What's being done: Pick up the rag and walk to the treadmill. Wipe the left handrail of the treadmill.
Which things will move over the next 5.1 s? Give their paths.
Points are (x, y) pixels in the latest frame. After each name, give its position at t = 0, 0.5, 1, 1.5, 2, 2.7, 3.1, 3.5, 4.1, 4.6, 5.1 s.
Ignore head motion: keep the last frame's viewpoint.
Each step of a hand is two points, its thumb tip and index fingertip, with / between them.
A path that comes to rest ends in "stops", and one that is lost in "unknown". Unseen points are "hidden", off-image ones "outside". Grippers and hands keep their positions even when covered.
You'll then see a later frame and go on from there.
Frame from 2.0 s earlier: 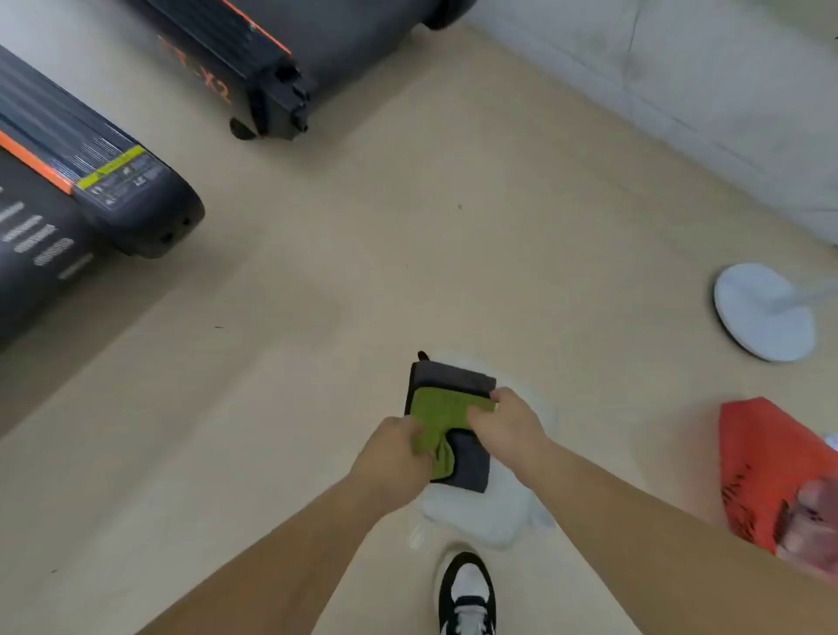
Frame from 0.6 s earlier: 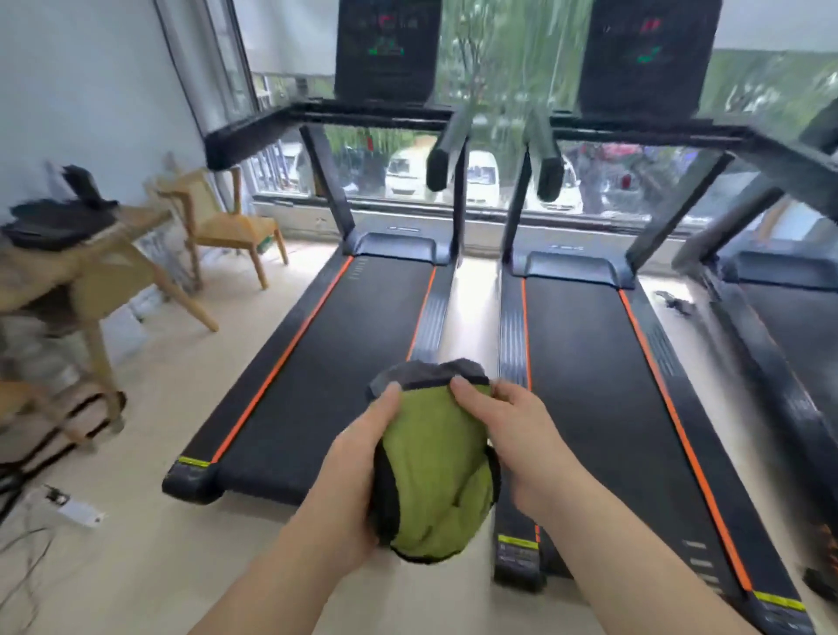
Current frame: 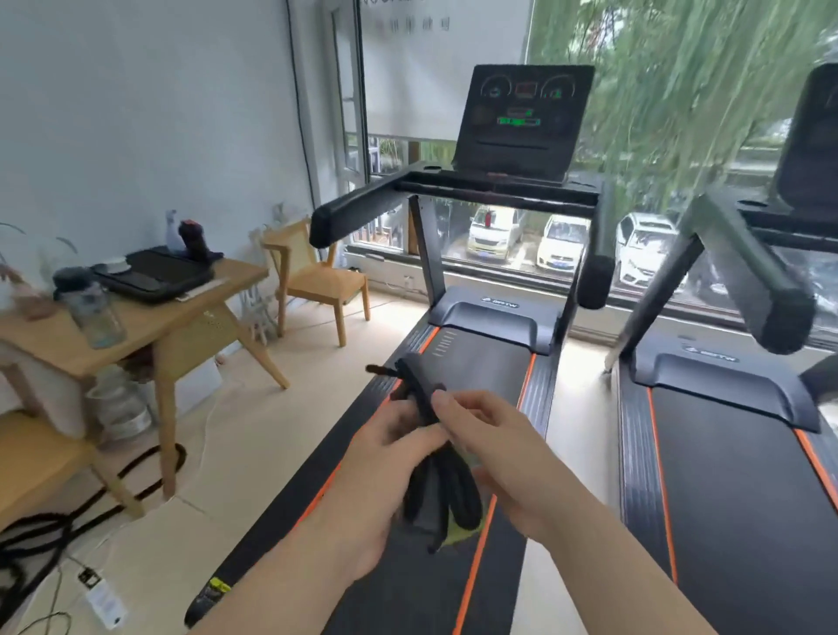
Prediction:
green and gray rag: (437, 465) (449, 258) (427, 152) (444, 134) (439, 138) (416, 138) (411, 153) (420, 156) (431, 162) (427, 161) (434, 165)
left hand: (444, 432)/(452, 412) (447, 248)/(438, 233) (431, 134)/(431, 138) (445, 123)/(444, 128) (438, 128)/(440, 132) (416, 131)/(414, 135) (409, 152)/(408, 156) (422, 157)/(420, 156) (429, 165)/(434, 165) (433, 165)/(437, 167) (437, 158)/(434, 162)
right hand: (434, 402)/(434, 413) (461, 236)/(448, 247) (434, 122)/(428, 148) (457, 113)/(453, 121) (460, 137)/(460, 135) (437, 160)/(446, 145) (431, 162)/(444, 154) stops

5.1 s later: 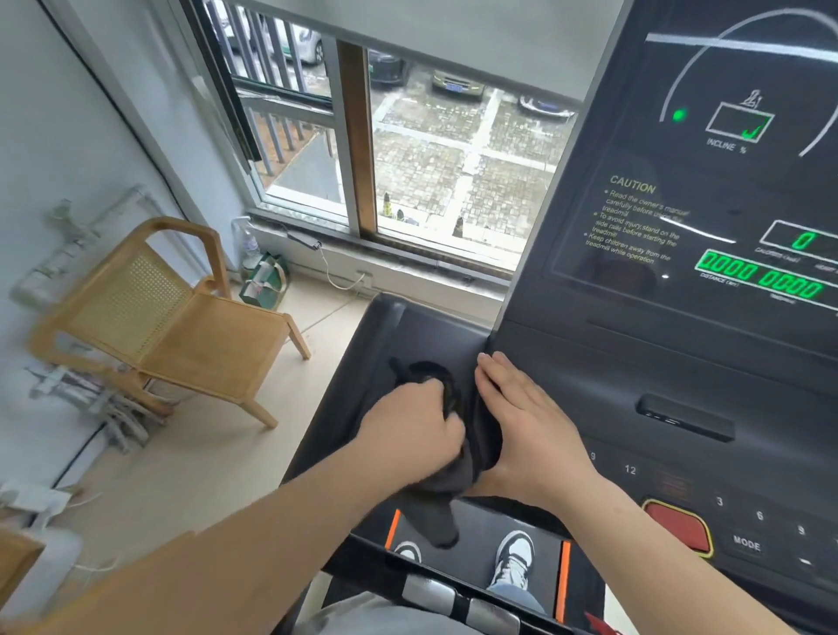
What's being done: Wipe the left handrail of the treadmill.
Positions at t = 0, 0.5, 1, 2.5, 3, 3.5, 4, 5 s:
green and gray rag: (443, 458) (457, 338) (423, 399) (445, 331) (453, 386) (425, 439) (446, 451) (344, 370)
left hand: (451, 409)/(441, 407) (453, 342)/(460, 318) (424, 395)/(434, 381) (464, 365)/(455, 350) (460, 429)/(455, 405) (450, 384)/(442, 402) (450, 487)/(440, 455) (379, 405)/(351, 362)
right hand: (449, 481)/(477, 358) (443, 486)/(475, 356) (442, 484)/(475, 357) (446, 465)/(500, 328) (443, 465)/(491, 357) (445, 484)/(488, 370) (445, 495)/(491, 367) (422, 459)/(450, 332)

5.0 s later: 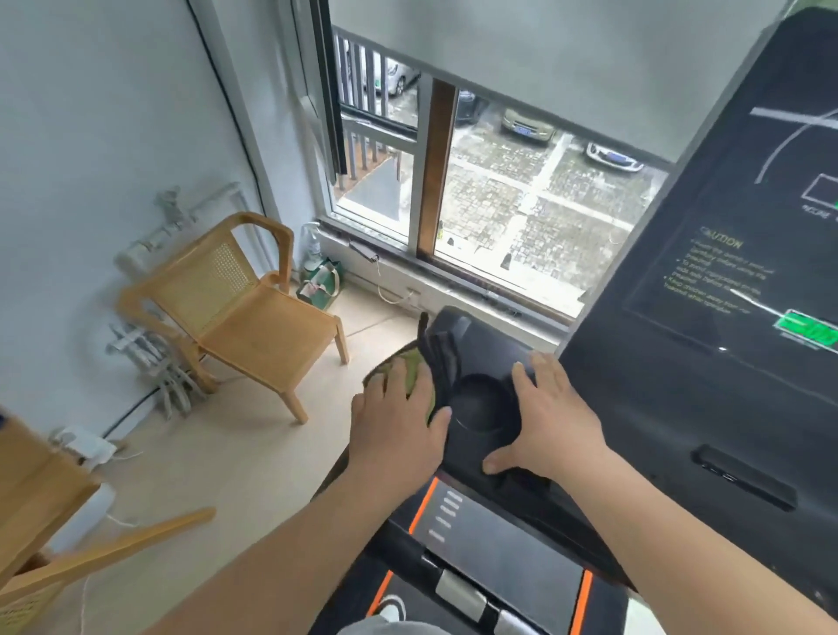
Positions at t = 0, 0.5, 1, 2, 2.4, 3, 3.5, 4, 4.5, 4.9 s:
green and gray rag: (414, 367) (415, 365) (387, 422) (341, 476) (283, 575) outside outside outside outside outside
left hand: (441, 404)/(420, 360) (435, 401)/(413, 358) (403, 452)/(375, 428) (360, 519)/(339, 484) outside outside outside outside outside outside
right hand: (475, 462)/(516, 350) (491, 474)/(525, 360) (469, 494)/(473, 437) (392, 573)/(390, 542) (292, 585)/(322, 505) outside/(238, 619) outside outside outside outside

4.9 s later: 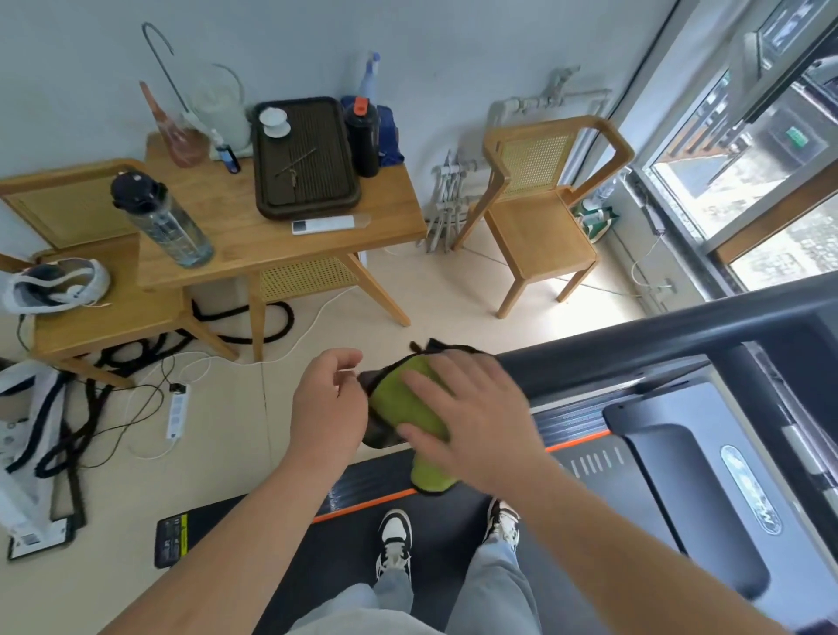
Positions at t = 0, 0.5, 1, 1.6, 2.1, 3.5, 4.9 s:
green and gray rag: (416, 406) (405, 408) (517, 378) (622, 348) (652, 344) (419, 399) (517, 395)
left hand: (345, 378)/(361, 350) (354, 354)/(376, 325) (473, 347)/(500, 321) (565, 322)/(579, 304) (510, 335)/(527, 321) (365, 379)/(375, 354) (405, 394)/(417, 362)
right hand: (411, 415)/(419, 377) (378, 395)/(398, 388) (512, 339)/(518, 359) (631, 307)/(640, 340) (660, 285)/(659, 313) (414, 419)/(431, 373) (529, 371)/(564, 408)

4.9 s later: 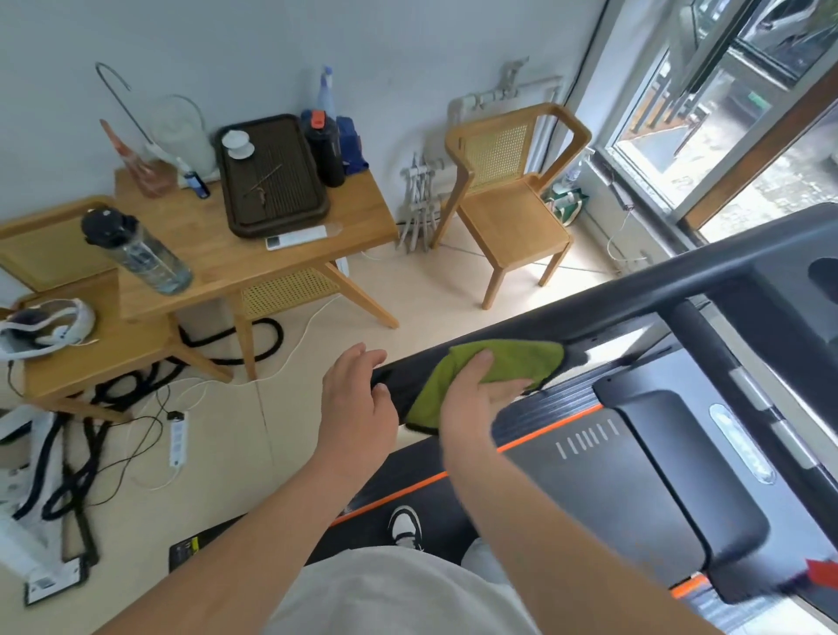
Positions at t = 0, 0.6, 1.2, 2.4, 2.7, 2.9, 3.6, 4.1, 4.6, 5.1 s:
green and gray rag: (482, 373) (495, 363) (490, 364) (400, 385) (382, 406) (413, 390) (486, 353) (481, 352) (647, 296) (757, 371)
left hand: (374, 384)/(383, 354) (360, 375)/(375, 350) (378, 365)/(396, 343) (337, 385)/(351, 349) (324, 384)/(341, 351) (330, 375)/(346, 347) (339, 374)/(349, 338) (400, 344)/(410, 317) (594, 324)/(600, 305) (763, 310)/(749, 316)
right hand: (487, 348)/(528, 380) (528, 317)/(559, 365) (514, 312)/(562, 356) (378, 359)/(405, 379) (343, 379)/(373, 371) (387, 344)/(414, 359) (469, 326)/(482, 320) (498, 392)/(469, 345) (643, 310)/(639, 272) (781, 349)/(764, 339)

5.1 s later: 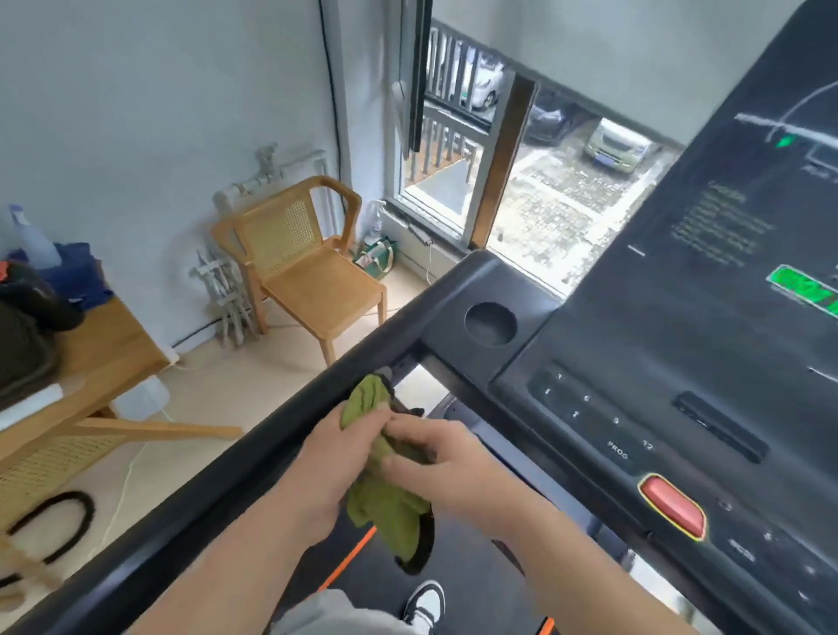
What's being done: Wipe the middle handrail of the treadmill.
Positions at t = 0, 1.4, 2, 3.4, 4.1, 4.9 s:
green and gray rag: (385, 478) (503, 509) (492, 517) (407, 426) (480, 492) (388, 431)
left hand: (390, 403)/(391, 407) (476, 584)/(519, 541) (485, 539)/(523, 503) (411, 457)/(443, 422) (475, 536)/(510, 489) (439, 429)/(444, 431)
right hand: (386, 455)/(367, 453) (521, 557)/(534, 540) (514, 554)/(529, 541) stops

